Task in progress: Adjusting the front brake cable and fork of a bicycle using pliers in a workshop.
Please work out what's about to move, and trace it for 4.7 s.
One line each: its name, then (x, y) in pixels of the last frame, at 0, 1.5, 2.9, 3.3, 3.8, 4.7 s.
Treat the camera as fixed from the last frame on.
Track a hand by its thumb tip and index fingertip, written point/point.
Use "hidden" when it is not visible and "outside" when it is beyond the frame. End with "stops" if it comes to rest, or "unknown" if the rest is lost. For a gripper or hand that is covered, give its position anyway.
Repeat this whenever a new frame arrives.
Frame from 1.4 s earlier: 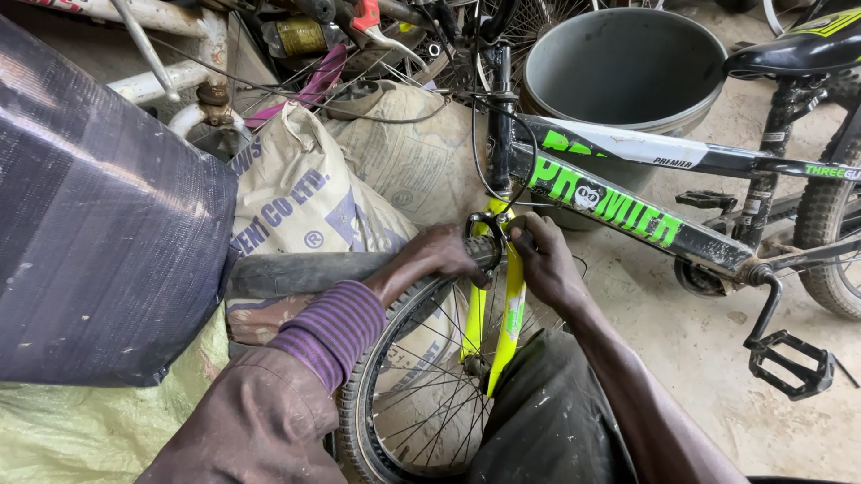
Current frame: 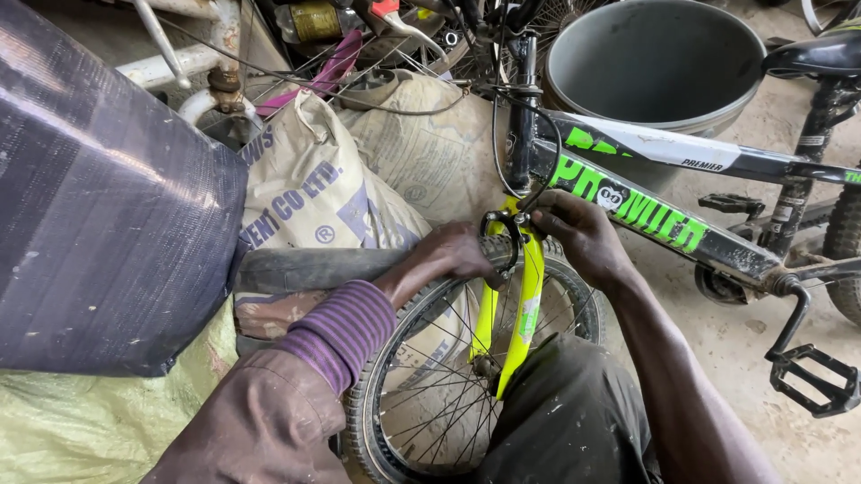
left hand: (498, 291)/(472, 259) (504, 289)/(475, 257) (501, 293)/(475, 260) (498, 287)/(473, 258) (494, 280)/(469, 255) (484, 267)/(470, 248)
right hand: (534, 217)/(527, 219) (521, 201)/(533, 233) (522, 204)/(517, 228) (542, 216)/(531, 224) (530, 243)/(522, 244) (535, 234)/(531, 235)

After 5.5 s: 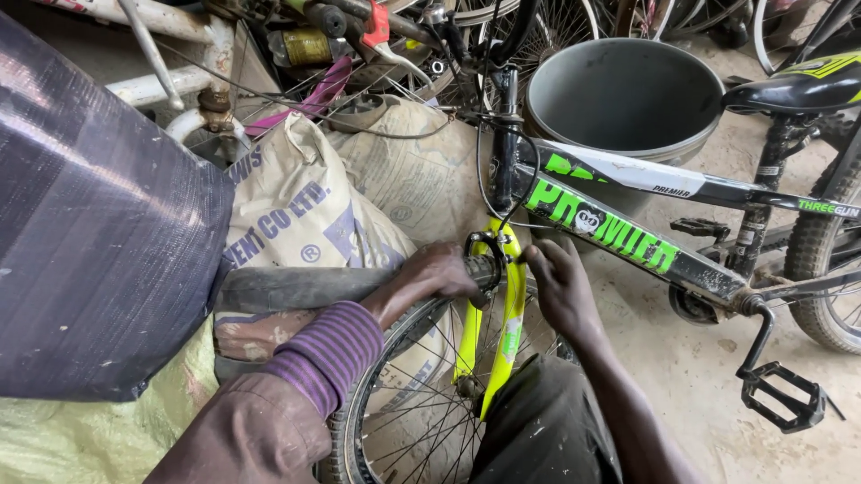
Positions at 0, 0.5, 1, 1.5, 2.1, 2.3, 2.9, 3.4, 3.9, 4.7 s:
black and green bicycle with yellow fork: (587, 219) (583, 221) (599, 221) (598, 210) (604, 221) (602, 218) (589, 210) (603, 212) (600, 216) (594, 217)
left hand: (476, 306)/(452, 280) (475, 303)/(446, 282) (497, 309)/(462, 284) (493, 295)/(460, 282) (505, 311)/(465, 282) (494, 306)/(460, 278) (482, 303)/(453, 277) (497, 301)/(460, 284) stops
right hand: (526, 252)/(525, 267) (506, 286)/(504, 284) (610, 294)/(600, 293) (645, 403)/(637, 400) (610, 338)/(608, 329) (584, 306)/(577, 297) (571, 336)/(568, 335) (589, 379)/(564, 358) (689, 382)/(667, 354) (528, 264)/(524, 253)

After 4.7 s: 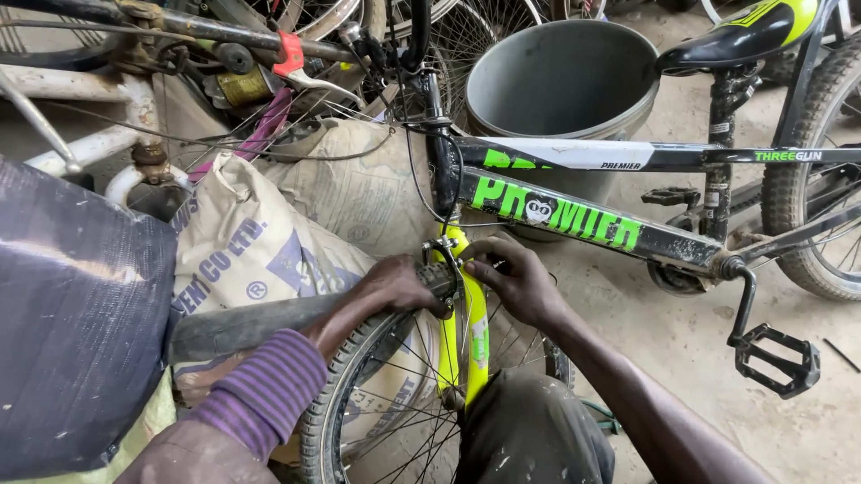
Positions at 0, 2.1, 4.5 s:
black and green bicycle with yellow fork: (538, 211) hidden (490, 178)
flat silver spanner: outside outside (698, 204)
left hand: (449, 314)/(411, 288) outside (385, 254)/(349, 225)
right hand: (466, 270)/(461, 260) outside (667, 256)/(655, 202)

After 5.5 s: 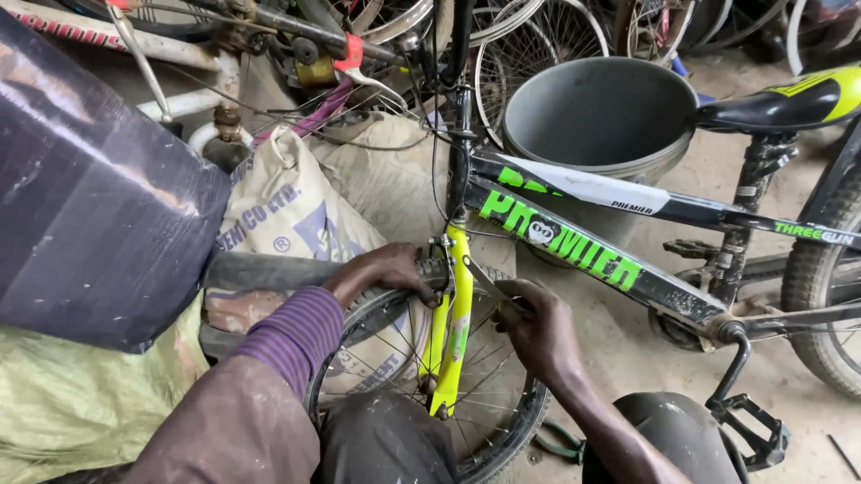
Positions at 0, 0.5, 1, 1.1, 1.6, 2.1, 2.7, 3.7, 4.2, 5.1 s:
flat silver spanner: (495, 292) (450, 295) (440, 300) (444, 295) (446, 293) (459, 269) (471, 252) (469, 259) (441, 294) (471, 262)
right hand: (503, 307)/(495, 284) (464, 314)/(465, 289) (456, 323)/(464, 284) (461, 319)/(466, 282) (465, 313)/(462, 281) (469, 276)/(461, 275) (470, 247)/(461, 257) (464, 234)/(460, 252) (448, 292)/(448, 277) (471, 236)/(472, 267)

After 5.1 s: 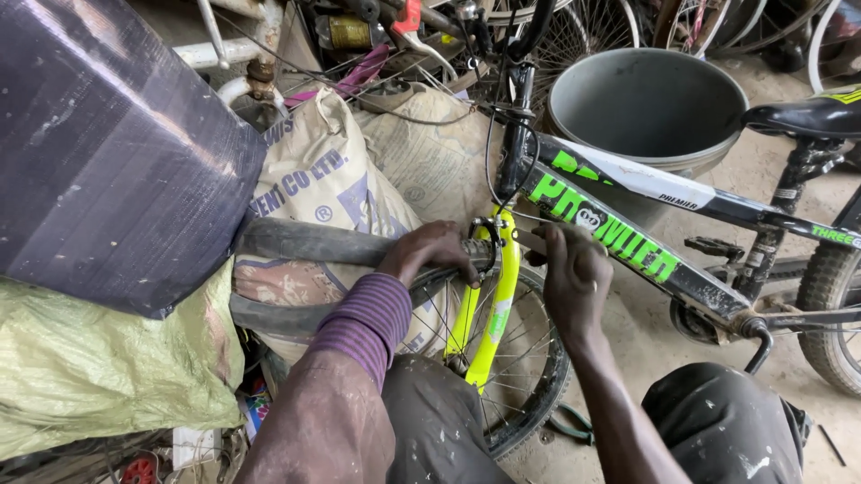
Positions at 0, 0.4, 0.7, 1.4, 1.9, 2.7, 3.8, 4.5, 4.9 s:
flat silver spanner: (552, 253) (526, 283) (536, 235) (527, 283) (537, 233) (525, 285) (533, 281) (534, 287) (543, 268)
right hand: (544, 225)/(539, 257) (525, 279)/(524, 266) (536, 214)/(522, 216) (526, 283)/(526, 266) (519, 207)/(517, 238) (518, 287)/(520, 265) (524, 273)/(519, 257) (524, 284)/(517, 260) (529, 247)/(515, 242)

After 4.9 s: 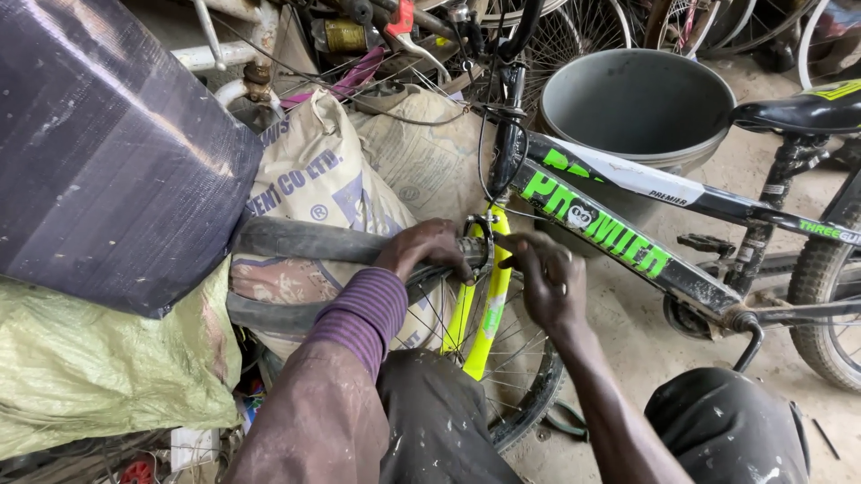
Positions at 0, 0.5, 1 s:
black and green bicycle with yellow fork: (579, 216) (592, 218) (612, 222)
flat silver spanner: (530, 259) (571, 281) (662, 260)
left hand: (464, 279)/(451, 259) (458, 277)/(454, 243) (485, 279)/(479, 259)
right hand: (516, 240)/(503, 236) (553, 268)/(553, 297) (648, 233)/(626, 272)

